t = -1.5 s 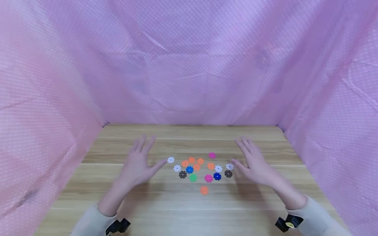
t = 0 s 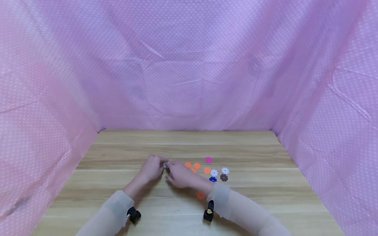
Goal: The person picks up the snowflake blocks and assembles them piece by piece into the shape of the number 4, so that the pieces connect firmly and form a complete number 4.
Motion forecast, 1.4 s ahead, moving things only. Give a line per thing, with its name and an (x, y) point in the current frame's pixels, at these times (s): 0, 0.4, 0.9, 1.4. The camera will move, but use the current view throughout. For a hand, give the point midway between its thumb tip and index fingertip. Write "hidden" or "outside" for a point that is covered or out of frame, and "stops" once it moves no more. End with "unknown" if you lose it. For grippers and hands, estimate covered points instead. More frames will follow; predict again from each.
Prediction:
white snowflake block: hidden hidden (171, 169) (181, 158)
right hand: (164, 172) (165, 176) (170, 173) (179, 160)

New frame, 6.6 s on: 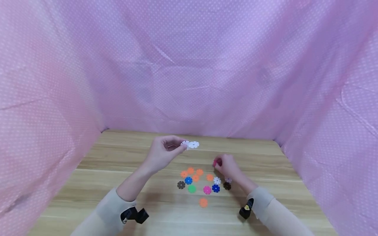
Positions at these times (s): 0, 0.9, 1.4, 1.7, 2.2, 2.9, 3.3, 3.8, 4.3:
pink snowflake block: (217, 162) (209, 142) (208, 143) (207, 144) (207, 144) (208, 143) stops
right hand: (214, 166) (208, 143) (206, 145) (205, 147) (205, 147) (204, 147) (207, 147) (219, 151) (223, 165)

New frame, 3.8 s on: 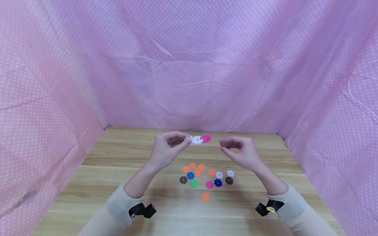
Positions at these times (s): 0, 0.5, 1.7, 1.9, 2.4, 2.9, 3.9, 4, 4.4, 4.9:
dark blue snowflake block: (218, 183) (218, 183) (216, 184) (217, 185) (216, 178) (221, 160) (226, 138) (225, 137) (219, 139) (218, 140)
right hand: (220, 147) (225, 161) (216, 187) (215, 189) (217, 181) (221, 162) (227, 138) (226, 138) (220, 137) (218, 138)

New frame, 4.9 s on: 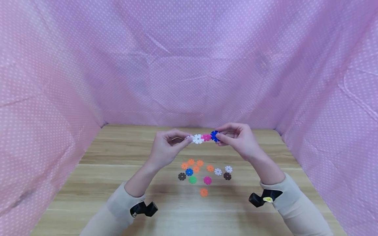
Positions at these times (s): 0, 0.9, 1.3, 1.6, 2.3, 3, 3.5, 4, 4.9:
white snowflake block: (190, 138) (190, 137) (188, 137) (187, 135) (183, 133) (182, 135) (185, 135) stops
white snowflake block: (198, 139) (197, 138) (196, 138) (195, 135) (191, 133) (190, 135) (193, 135) stops
pink snowflake block: (206, 138) (204, 136) (204, 136) (203, 134) (199, 130) (198, 132) (201, 134) stops
dark blue snowflake block: (216, 136) (213, 134) (211, 134) (210, 133) (207, 128) (207, 131) (210, 132) stops
left hand: (190, 140) (189, 140) (187, 140) (187, 138) (182, 135) (182, 136) (184, 137) stops
right hand: (215, 135) (213, 133) (211, 133) (210, 132) (223, 136) (230, 152) (231, 160) (229, 166) (227, 172)

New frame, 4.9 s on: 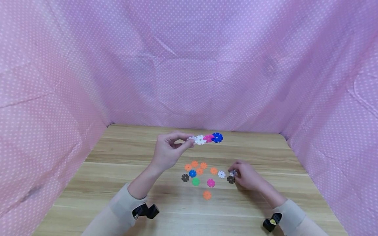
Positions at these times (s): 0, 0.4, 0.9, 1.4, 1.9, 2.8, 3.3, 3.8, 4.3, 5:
pale lavender-white snowflake block: (233, 173) (236, 172) (238, 153) (241, 139) (235, 138) (231, 140) (230, 141) (231, 142) (230, 138) (227, 134)
right hand: (232, 176) (234, 174) (237, 154) (240, 138) (234, 138) (229, 141) (229, 143) (229, 144) (230, 141) (236, 162)

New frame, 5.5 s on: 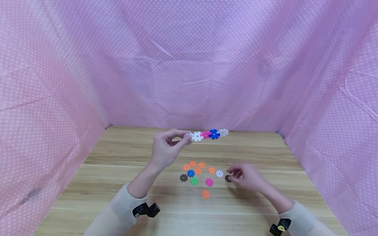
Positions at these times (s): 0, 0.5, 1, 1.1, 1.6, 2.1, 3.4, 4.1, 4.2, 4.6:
brown snowflake block: (228, 178) (229, 179) (231, 175) (231, 173) (236, 156) (243, 132) (234, 134) stops
right hand: (228, 177) (226, 183) (228, 181) (228, 180) (235, 157) (242, 129) (233, 132) stops

